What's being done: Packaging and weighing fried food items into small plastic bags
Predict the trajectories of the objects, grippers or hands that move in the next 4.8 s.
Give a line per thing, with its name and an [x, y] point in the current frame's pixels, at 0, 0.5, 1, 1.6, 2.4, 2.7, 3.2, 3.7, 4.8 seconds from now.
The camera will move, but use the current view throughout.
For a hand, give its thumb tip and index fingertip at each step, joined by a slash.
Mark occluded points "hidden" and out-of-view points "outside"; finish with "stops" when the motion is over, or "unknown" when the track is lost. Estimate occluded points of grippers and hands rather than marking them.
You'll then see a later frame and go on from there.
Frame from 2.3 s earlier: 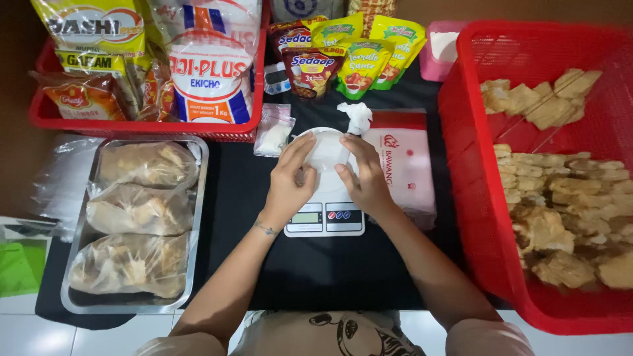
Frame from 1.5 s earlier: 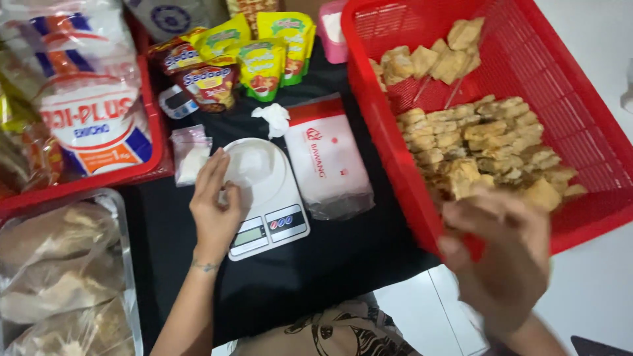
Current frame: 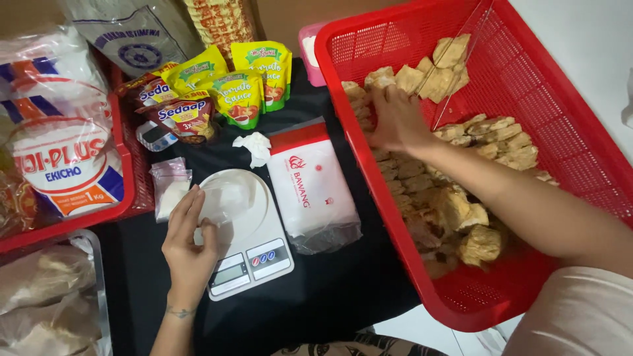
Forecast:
small clear plastic bag: [228, 200] [226, 199] [226, 200] [225, 199] [224, 201] [221, 201] [220, 203] [221, 201] [212, 210]
left hand: [202, 220]/[203, 194] [200, 221]/[200, 191] [200, 221]/[200, 191] [201, 222]/[201, 192] [199, 223]/[198, 192] [198, 225]/[195, 194] [197, 226]/[195, 195] [200, 226]/[198, 194] [190, 229]/[191, 197]
right hand: [354, 139]/[372, 95] [377, 129]/[397, 114] [357, 123]/[381, 125] [354, 128]/[379, 122] [368, 131]/[379, 126] [367, 133]/[374, 127] [386, 141]/[394, 124] [383, 130]/[385, 107] [401, 103]/[401, 88]

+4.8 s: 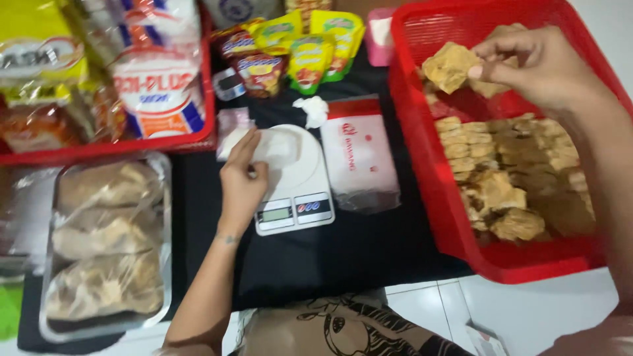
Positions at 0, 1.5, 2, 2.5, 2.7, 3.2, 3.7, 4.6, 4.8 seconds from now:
small clear plastic bag: [276, 150] [280, 157] [284, 153] [288, 153] stops
fried tofu piece: [450, 67] [286, 152] stops
left hand: [254, 164]/[261, 134] [263, 167]/[267, 136] [262, 170]/[269, 138] [265, 169]/[275, 138] stops
right hand: [470, 73]/[472, 60] [302, 145]/[296, 144] [420, 89]/[410, 82] [497, 61]/[493, 56] [468, 79]/[458, 78] [409, 109]/[449, 110] [407, 113]/[438, 119] [463, 102]/[463, 105] [417, 118]/[452, 120]

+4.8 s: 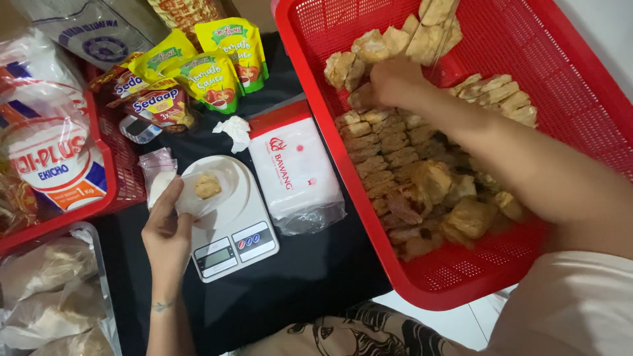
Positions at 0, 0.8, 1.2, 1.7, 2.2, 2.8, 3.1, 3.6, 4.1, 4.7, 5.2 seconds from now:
small clear plastic bag: [203, 191] [203, 192] [202, 193] [203, 190] [200, 193] [194, 199] [190, 202] [195, 198] [194, 193] [205, 191] [192, 198]
fried tofu piece: [362, 97] [368, 70] [360, 64] [282, 99] [191, 164] [163, 213] [168, 213] [191, 197] [189, 200] [196, 195] [181, 200]
left hand: [184, 218]/[181, 183] [185, 219]/[183, 184] [187, 217]/[181, 185] [188, 213]/[184, 180] [189, 214]/[182, 180] [186, 215]/[174, 181] [183, 218]/[172, 184] [183, 216]/[169, 182] [171, 219]/[151, 182] [181, 199]/[181, 190] [175, 206]/[158, 188]
right hand: [348, 109]/[386, 102] [377, 68]/[377, 64] [374, 69]/[380, 59] [293, 103]/[291, 86] [197, 165]/[190, 145] [155, 203]/[159, 198] [157, 207]/[173, 205] [189, 197]/[184, 188] [186, 198]/[196, 172] [218, 185]/[213, 165] [212, 191]/[208, 177]

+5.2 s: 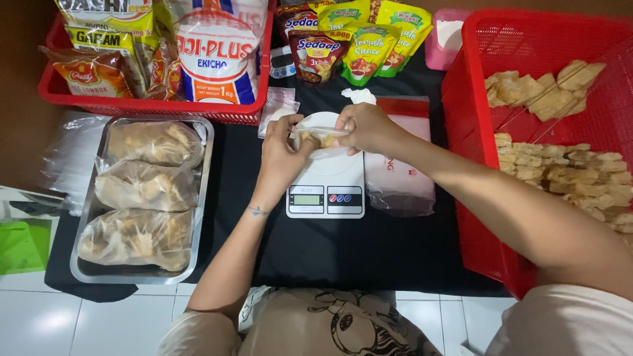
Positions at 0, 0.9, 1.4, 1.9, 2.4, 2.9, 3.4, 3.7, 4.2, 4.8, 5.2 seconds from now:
small clear plastic bag: [322, 140] [327, 140] [325, 140] [320, 143] [315, 145] stops
fried tofu piece: hidden hidden hidden [502, 99] [502, 99] [480, 116] [462, 131] [465, 124] [466, 122] [469, 120] [463, 119]
left hand: [312, 140]/[302, 118] [334, 160]/[304, 114] [327, 156]/[307, 114] [325, 159]/[312, 127] [320, 160]/[308, 128] [316, 163]/[305, 128] [317, 162]/[305, 128] [315, 163]/[305, 129] [317, 164]/[309, 125] [315, 166]/[307, 125] [314, 166]/[308, 133]
right hand: [340, 143]/[338, 130] [399, 101]/[395, 90] [596, 64]/[624, 31] [570, 98]/[571, 96] [503, 119]/[501, 120] [474, 132]/[480, 142] [472, 129]/[491, 139] [479, 118]/[476, 114] [491, 134]/[470, 120] [469, 132]/[481, 133] [464, 122]/[490, 148]

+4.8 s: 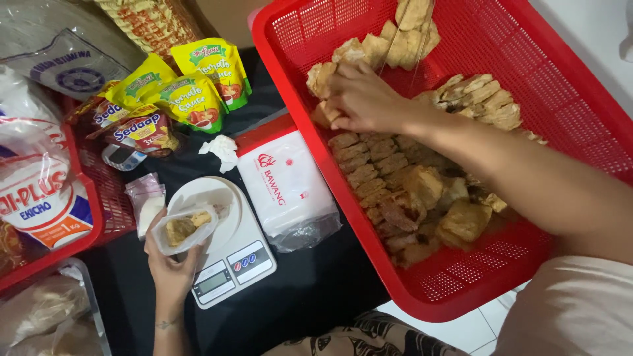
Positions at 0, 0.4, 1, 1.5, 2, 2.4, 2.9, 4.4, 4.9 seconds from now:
fried tofu piece: [324, 115] [323, 114] [326, 119] [334, 71] [317, 68] [247, 104] [169, 200] [201, 222] [197, 234]
left hand: [198, 245]/[165, 212] [200, 243]/[174, 216] [204, 239]/[175, 214] [205, 238]/[176, 215] [206, 240]/[172, 212] [207, 234]/[175, 211] [203, 237]/[171, 213] [206, 245]/[172, 220] [212, 244]/[177, 215]
right hand: [329, 129]/[343, 122] [323, 117]/[363, 130] [330, 131]/[340, 110] [339, 73]/[338, 74] [321, 77]/[327, 69] [246, 121]/[251, 102] [176, 214]/[171, 188] [211, 223]/[205, 207] [205, 235]/[199, 228]

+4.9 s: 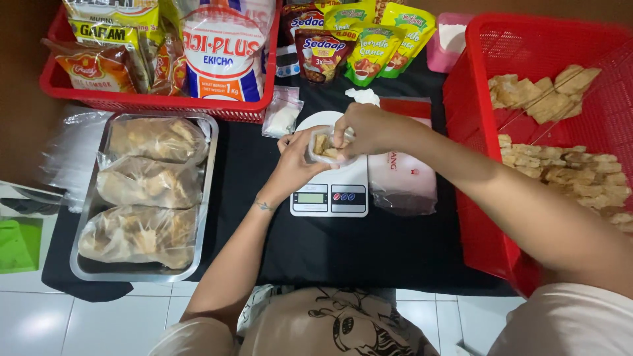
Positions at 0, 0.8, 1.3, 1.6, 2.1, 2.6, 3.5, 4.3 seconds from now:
small clear plastic bag: [329, 147] [334, 147] [335, 150] [332, 150] [336, 142] [338, 145] [342, 131] [342, 141]
fried tofu piece: hidden [340, 142] [341, 144] [339, 142] [344, 139] [345, 139] [349, 128] hidden
fried tofu piece: [319, 144] [321, 147] [322, 150] [320, 150] [323, 142] [327, 144] [333, 131] hidden
fried tofu piece: [333, 153] [335, 156] [337, 157] [334, 156] [336, 149] [339, 152] [344, 142] hidden
left hand: [341, 168]/[327, 130] [345, 172]/[330, 122] [341, 172]/[331, 135] [338, 171]/[324, 140] [338, 165]/[322, 117] [314, 148]/[316, 141] [313, 131]/[315, 117] [315, 135]/[319, 130]
right hand: [345, 156]/[341, 149] [351, 140]/[337, 118] [355, 141]/[338, 128] [351, 138]/[337, 127] [354, 128]/[345, 125] [356, 125]/[352, 122] [370, 126]/[358, 105] [366, 130]/[359, 135]

